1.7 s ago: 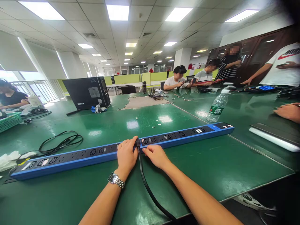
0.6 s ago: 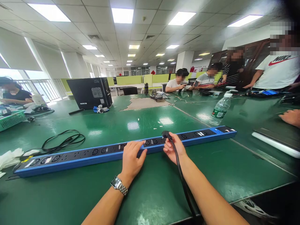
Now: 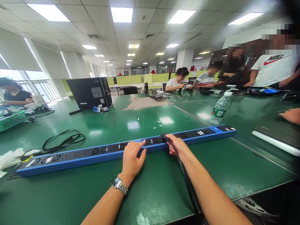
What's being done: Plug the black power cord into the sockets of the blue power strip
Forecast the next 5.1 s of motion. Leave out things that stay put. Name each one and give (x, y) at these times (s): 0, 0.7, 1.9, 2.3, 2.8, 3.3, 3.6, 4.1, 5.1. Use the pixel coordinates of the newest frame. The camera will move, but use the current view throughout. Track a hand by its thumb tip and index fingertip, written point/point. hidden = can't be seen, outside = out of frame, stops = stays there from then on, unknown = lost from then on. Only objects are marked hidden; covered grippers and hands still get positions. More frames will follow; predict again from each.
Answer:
black power cord with plug: (183, 171) (182, 173) (143, 180) (139, 181) (148, 182) (148, 181) (124, 179) (96, 183) (105, 185)
left hand: (144, 149)/(146, 143) (142, 149)/(142, 141) (139, 144)/(135, 136) (137, 143)/(135, 138) (139, 148)/(140, 138) (137, 145)/(139, 139) (124, 137)/(121, 132) (106, 142)/(105, 138) (113, 149)/(113, 144)
right hand: (165, 135)/(169, 142) (164, 135)/(164, 142) (143, 150)/(148, 159) (142, 150)/(147, 160) stops

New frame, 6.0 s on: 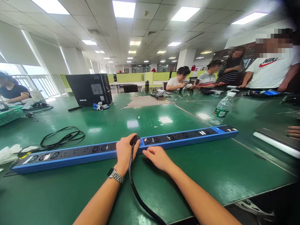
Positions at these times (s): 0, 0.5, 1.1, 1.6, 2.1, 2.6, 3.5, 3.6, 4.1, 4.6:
black power cord with plug: (131, 180) (147, 178) (146, 176) (168, 166) (177, 166) (180, 170) (181, 170) (184, 169) stops
left hand: (139, 140)/(136, 135) (140, 143)/(141, 138) (139, 143)/(140, 136) (144, 147)/(144, 140) (149, 149)/(149, 140) (147, 147)/(148, 144) (147, 148)/(149, 146) (146, 147)/(148, 146) (136, 144)/(134, 137) (138, 145)/(134, 138)
right hand: (143, 151)/(148, 159) (144, 152)/(150, 159) (144, 152)/(150, 159) (151, 139)/(149, 154) (155, 141)/(155, 148) (168, 136)/(170, 140) (166, 134)/(167, 140) (166, 135)/(168, 140) (166, 135)/(164, 144) (167, 134)/(165, 141)

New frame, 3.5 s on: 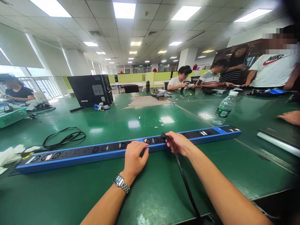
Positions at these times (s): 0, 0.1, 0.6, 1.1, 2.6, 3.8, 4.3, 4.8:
black power cord with plug: (181, 171) (185, 170) (185, 170) (185, 172) (142, 181) (141, 178) (105, 183) (106, 185)
left hand: (147, 148)/(149, 147) (146, 148)/(148, 147) (136, 145)/(135, 137) (138, 146)/(135, 138) (135, 144)/(139, 137) (137, 139)/(137, 134) (111, 144)/(110, 140) (115, 147)/(116, 142)
right hand: (166, 135)/(167, 141) (166, 135)/(168, 141) (167, 135)/(164, 145) (168, 134)/(165, 142) (145, 142)/(147, 156) stops

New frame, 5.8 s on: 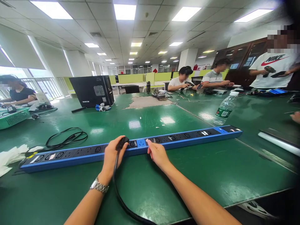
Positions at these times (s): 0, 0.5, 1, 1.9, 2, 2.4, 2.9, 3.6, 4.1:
black power cord with plug: (114, 181) (142, 176) (148, 176) (168, 166) (170, 165) (168, 171) (176, 166) (185, 167) (185, 169)
left hand: (126, 143)/(124, 137) (142, 142)/(140, 137) (140, 143)/(141, 138) (145, 146)/(148, 137) (147, 147)/(148, 136) (154, 151)/(157, 141) (147, 147)/(150, 143) (147, 148)/(149, 142) (145, 148)/(145, 140)
right hand: (148, 140)/(149, 153) (149, 140)/(149, 153) (149, 140)/(149, 154) (149, 138)/(146, 151) (151, 138)/(148, 148) (157, 136)/(155, 141) (170, 133)/(165, 137) (169, 135)/(169, 141) (165, 138)/(168, 144)

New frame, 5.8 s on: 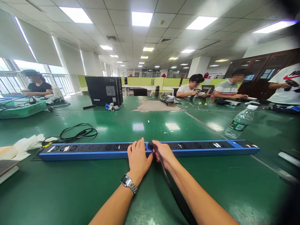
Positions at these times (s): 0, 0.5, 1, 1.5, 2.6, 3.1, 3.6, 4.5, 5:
black power cord with plug: (167, 176) (160, 175) (140, 173) (119, 181) (121, 182) (136, 180) (146, 179) (171, 176) (199, 176)
left hand: (150, 152)/(145, 138) (150, 151)/(153, 141) (140, 137)/(138, 133) (124, 145)/(123, 140) (126, 144)/(124, 139) (145, 144)/(142, 138) (151, 145)/(148, 140) (146, 150)/(147, 140) unknown
right hand: (153, 141)/(154, 150) (154, 142)/(157, 156) (156, 143)/(155, 158) (156, 143)/(155, 158) (152, 147)/(154, 159) (152, 145)/(153, 159) (158, 142)/(155, 157) (164, 135)/(160, 144) (180, 141)/(181, 148)

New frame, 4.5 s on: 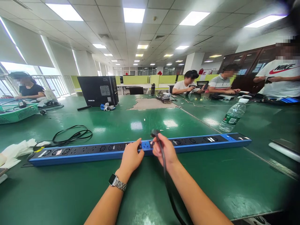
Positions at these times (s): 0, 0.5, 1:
black power cord with plug: (165, 173) (194, 171) (190, 177)
right hand: (158, 133)/(154, 142) (175, 137)/(176, 145) (171, 139)/(173, 147)

